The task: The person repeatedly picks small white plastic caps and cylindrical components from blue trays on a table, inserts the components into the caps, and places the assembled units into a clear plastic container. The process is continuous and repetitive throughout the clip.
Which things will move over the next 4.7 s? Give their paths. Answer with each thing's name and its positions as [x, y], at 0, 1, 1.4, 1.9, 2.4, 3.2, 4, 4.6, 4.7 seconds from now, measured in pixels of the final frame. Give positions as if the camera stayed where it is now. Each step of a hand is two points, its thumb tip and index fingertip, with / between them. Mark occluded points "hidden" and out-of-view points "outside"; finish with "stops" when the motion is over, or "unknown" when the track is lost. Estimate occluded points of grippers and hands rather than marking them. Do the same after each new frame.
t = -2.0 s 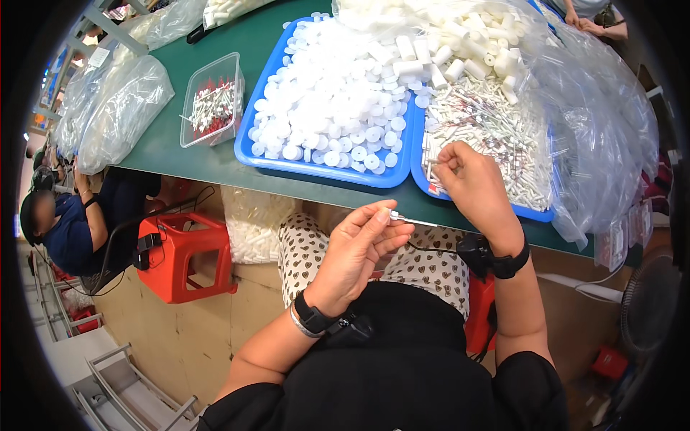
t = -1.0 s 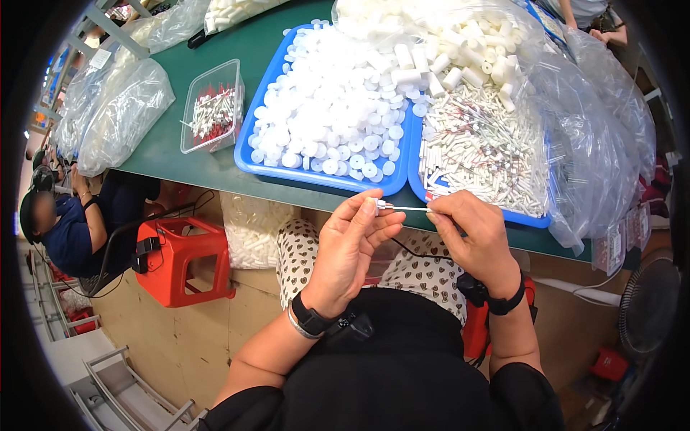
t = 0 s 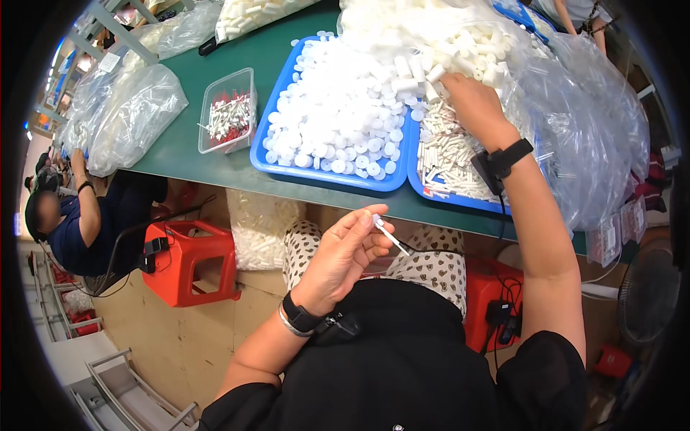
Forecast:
small white cap with thin stem: [379, 223] [410, 241] [404, 240] [387, 231] [378, 224] [394, 246] [383, 239] [382, 232] [380, 231]
white foam cylinder: hidden hidden [411, 250] [402, 240] [396, 228] [404, 248] [391, 241] stops
clear plastic tube: hidden hidden hidden hidden [424, 232] [412, 250] [395, 243] stops
left hand: [365, 214]/[383, 208] [399, 232]/[412, 229] [407, 249]/[414, 226] [404, 231]/[413, 224] [392, 216]/[400, 219] [418, 250]/[426, 219] [377, 221]/[402, 210] [369, 217]/[398, 210] [367, 218]/[398, 210]
right hand: [456, 95]/[449, 85] [417, 252]/[415, 243] [422, 250]/[422, 241] [528, 147]/[537, 140] [429, 246]/[429, 219] [408, 254]/[405, 242] [388, 246]/[390, 233] stops

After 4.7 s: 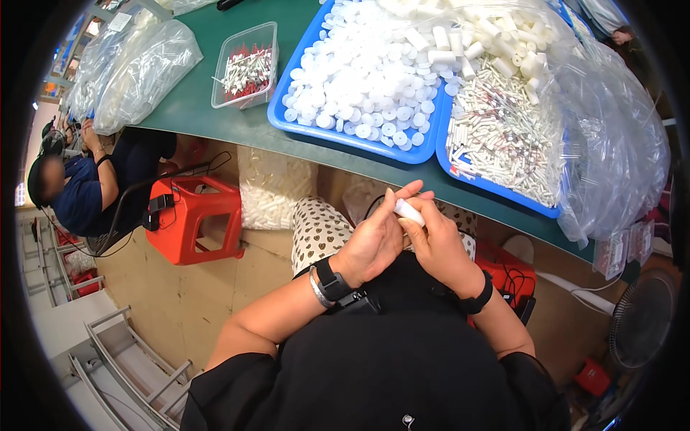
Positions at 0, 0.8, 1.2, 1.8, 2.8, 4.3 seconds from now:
small white cap with thin stem: [400, 205] [394, 226] hidden hidden hidden hidden
white foam cylinder: [410, 211] [400, 229] hidden hidden hidden hidden
clear plastic tube: [415, 217] [405, 233] hidden hidden hidden hidden
small round white cap: hidden hidden hidden hidden [421, 173] [435, 191]
thin white stem with wire leads: hidden hidden hidden hidden [454, 188] [440, 196]
left hand: [389, 189]/[420, 185] [388, 214]/[409, 225] [383, 188]/[392, 187] [413, 143]/[412, 133] [411, 168]/[423, 162] [425, 190]/[440, 191]
right hand: [404, 222]/[405, 206] [398, 230]/[405, 223] [429, 220]/[433, 210] [492, 159]/[496, 155] [464, 198]/[469, 194] [441, 201]/[445, 199]

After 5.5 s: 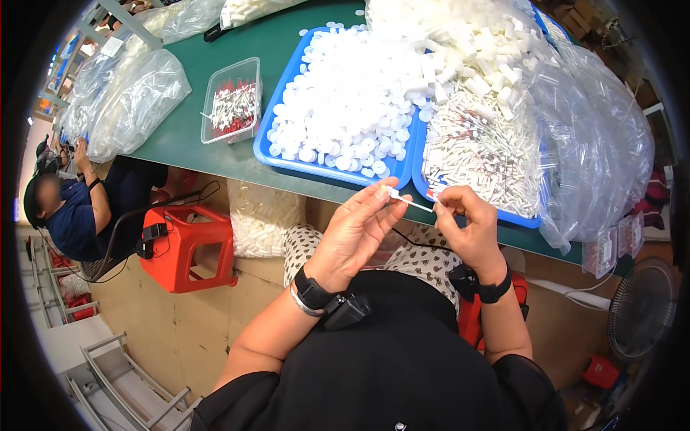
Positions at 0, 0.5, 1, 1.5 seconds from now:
small round white cap: [391, 192] [392, 192] [408, 204] [400, 202]
left hand: [380, 191]/[394, 183] [382, 190]/[394, 181] [400, 207]/[412, 197] [391, 200]/[403, 192]
right hand: [439, 207]/[442, 202] [436, 213]/[440, 208] [420, 213]/[418, 219] [476, 126]/[476, 123]

